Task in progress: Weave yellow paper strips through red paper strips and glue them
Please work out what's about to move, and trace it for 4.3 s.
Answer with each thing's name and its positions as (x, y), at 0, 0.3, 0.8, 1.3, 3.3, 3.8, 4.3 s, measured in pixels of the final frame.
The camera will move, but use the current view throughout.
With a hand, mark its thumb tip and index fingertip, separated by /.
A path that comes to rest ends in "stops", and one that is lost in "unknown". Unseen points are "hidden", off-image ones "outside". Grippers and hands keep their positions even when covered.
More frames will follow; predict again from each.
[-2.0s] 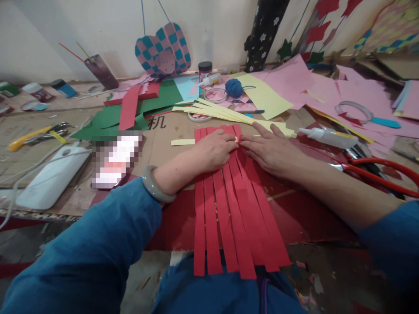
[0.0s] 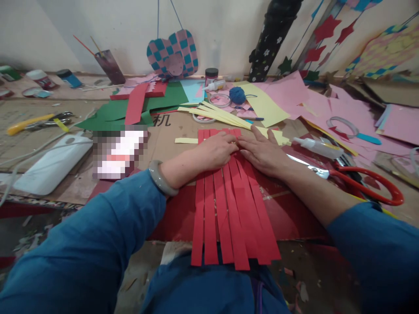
white glue bottle: (320, 148) (320, 148) (320, 148) (320, 148) (320, 148) (323, 147) (307, 133)
left hand: (230, 153)/(235, 152) (230, 153)/(234, 153) (232, 153)/(234, 153) (229, 152)/(235, 150) (214, 166)/(215, 170) stops
right hand: (239, 149)/(232, 144) (242, 147)/(234, 142) (246, 146)/(238, 141) (249, 142)/(241, 136) (305, 141)/(298, 133) (310, 152)/(315, 144) (292, 143)/(293, 129)

